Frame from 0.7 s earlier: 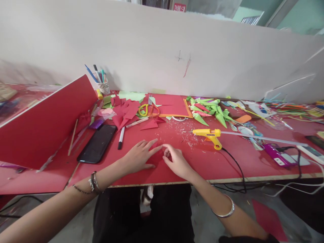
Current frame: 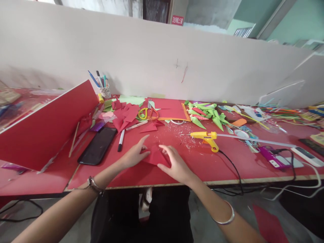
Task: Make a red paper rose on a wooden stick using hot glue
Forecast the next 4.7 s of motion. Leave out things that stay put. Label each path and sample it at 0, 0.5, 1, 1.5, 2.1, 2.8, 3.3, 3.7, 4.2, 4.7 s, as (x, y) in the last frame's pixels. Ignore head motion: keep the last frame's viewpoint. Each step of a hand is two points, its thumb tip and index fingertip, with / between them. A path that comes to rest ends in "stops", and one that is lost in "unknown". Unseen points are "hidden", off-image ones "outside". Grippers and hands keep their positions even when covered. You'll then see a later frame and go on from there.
red square of folding paper: (155, 155) (159, 163) (156, 160) (156, 158) (158, 160) (149, 160) (151, 163) (158, 146) (151, 142) (151, 136)
left hand: (149, 151)/(150, 134) (157, 154)/(154, 156) (144, 151)/(141, 157) (145, 149)/(144, 145) (152, 156)/(143, 167) (144, 157)/(142, 157) (135, 151)/(134, 158) (139, 149)/(145, 135) (147, 141)/(154, 134) (145, 135)/(152, 128)
right hand: (160, 164)/(160, 147) (159, 153)/(161, 161) (164, 151)/(169, 163) (174, 147)/(176, 156) (166, 151)/(166, 157) (154, 156)/(158, 159) (158, 155)/(163, 161) (166, 144)/(169, 150) (160, 150)/(156, 138) (157, 145)/(155, 132)

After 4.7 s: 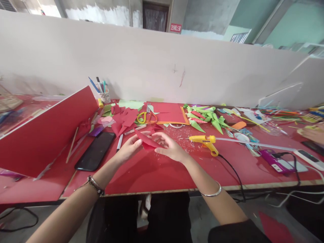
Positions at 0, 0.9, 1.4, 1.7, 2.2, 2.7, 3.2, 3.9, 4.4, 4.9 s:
red square of folding paper: (148, 141) (151, 142) (146, 136) (145, 150) (152, 141) (152, 133) (153, 133) (153, 135) (153, 138) (154, 139)
left hand: (142, 140)/(150, 133) (145, 134)/(144, 142) (139, 131)/(141, 134) (142, 137)/(143, 143) (141, 144)/(142, 142) (141, 137)/(137, 139) (146, 136)/(144, 129) (152, 142)/(150, 148) (154, 144)/(154, 140) (155, 144)/(156, 141)
right hand: (154, 150)/(152, 137) (160, 137)/(157, 129) (161, 143)/(153, 135) (158, 146)/(153, 145) (163, 139)/(159, 138) (162, 136)/(164, 134) (159, 138)/(159, 139) (156, 141)/(155, 144) (154, 144)/(153, 143) (154, 144)/(152, 142)

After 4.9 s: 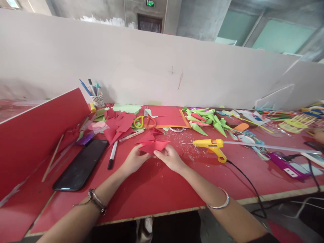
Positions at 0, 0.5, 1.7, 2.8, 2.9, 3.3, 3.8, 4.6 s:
red square of folding paper: (154, 146) (154, 143) (150, 146) (150, 151) (150, 152) (147, 159) (151, 157) (149, 151)
left hand: (156, 152)/(156, 149) (153, 149)/(155, 158) (154, 149)/(151, 161) (154, 150)/(152, 160) (154, 151)/(153, 160) (151, 147)/(148, 156) (153, 149)/(149, 154) (146, 142)/(145, 153)
right hand: (154, 152)/(152, 150) (157, 148)/(157, 144) (154, 152)/(156, 164) (152, 156)/(154, 165) (151, 157)/(155, 166) (151, 158)/(154, 166) (155, 150)/(157, 164) (152, 157)/(154, 165)

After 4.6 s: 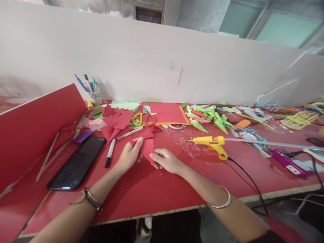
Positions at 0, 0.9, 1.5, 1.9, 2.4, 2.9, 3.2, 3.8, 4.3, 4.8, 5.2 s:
red square of folding paper: (147, 148) (146, 159) (150, 155) (150, 153) (147, 147) (150, 146) (150, 146) (149, 145) (148, 145) (147, 145) (145, 147)
left hand: (144, 139)/(143, 151) (149, 145)/(145, 154) (154, 152)/(153, 155) (153, 149)/(156, 152) (147, 142)/(147, 153) (151, 149)/(155, 159) (150, 148)/(156, 158) (153, 149)/(152, 157) (153, 148)/(151, 163) (151, 148)/(145, 163) (152, 148)/(146, 158)
right hand: (150, 155)/(153, 163) (151, 156)/(149, 154) (154, 148)/(156, 148) (156, 146)/(155, 144) (154, 151)/(152, 149) (155, 146)/(157, 148) (156, 146)/(157, 146) (154, 148)/(153, 149) (153, 149)/(158, 159) (154, 149)/(153, 159) (152, 151)/(150, 163)

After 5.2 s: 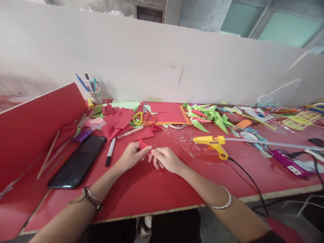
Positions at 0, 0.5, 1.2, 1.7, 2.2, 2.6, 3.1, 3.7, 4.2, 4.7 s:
red square of folding paper: (145, 146) (147, 144) (147, 147) (149, 151) (152, 145) (150, 150) (163, 158) (162, 156) (157, 161) (157, 168)
thin wooden stick: (48, 155) (48, 155) (48, 155) (48, 155) (48, 155) (51, 141) (130, 152) (162, 163) (155, 171) (158, 177)
left hand: (152, 147)/(146, 157) (153, 149)/(147, 160) (151, 146)/(149, 163) (153, 147)/(143, 160) (64, 143)/(53, 145) (50, 154)/(47, 161) (119, 164)/(116, 168) (162, 163)/(160, 159) (158, 169)/(158, 166) (155, 176)/(154, 173)
right hand: (152, 150)/(150, 162) (154, 148)/(152, 160) (152, 149)/(155, 163) (153, 149)/(156, 160) (155, 148)/(159, 155) (155, 150)/(159, 158) (167, 159)/(170, 155) (167, 159)/(161, 157) (162, 167)/(158, 166) (162, 179)/(159, 177)

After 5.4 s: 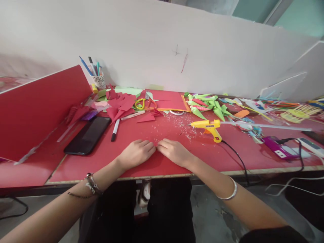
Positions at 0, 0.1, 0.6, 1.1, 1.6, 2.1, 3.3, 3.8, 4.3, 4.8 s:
red square of folding paper: (156, 146) (155, 145) (154, 143) (153, 143) (154, 141) (154, 141) (156, 140) (156, 140) (154, 140) (159, 142)
thin wooden stick: (156, 148) (155, 149) (153, 144) (153, 144) (153, 141) (154, 142) (156, 141) (156, 142) (156, 141) hidden
left hand: (153, 149)/(151, 150) (153, 149)/(150, 150) (153, 145)/(152, 148) (153, 144)/(150, 146) (150, 144)/(150, 147) (151, 143)/(152, 146) (154, 144)/(151, 146) (155, 143)/(153, 143) (155, 143)/(154, 141) (155, 143)/(156, 145)
right hand: (159, 150)/(158, 152) (158, 149)/(157, 151) (158, 146)/(155, 148) (156, 144)/(157, 146) (158, 144)/(157, 147) (158, 147)/(158, 149) (160, 142)/(161, 145) stops

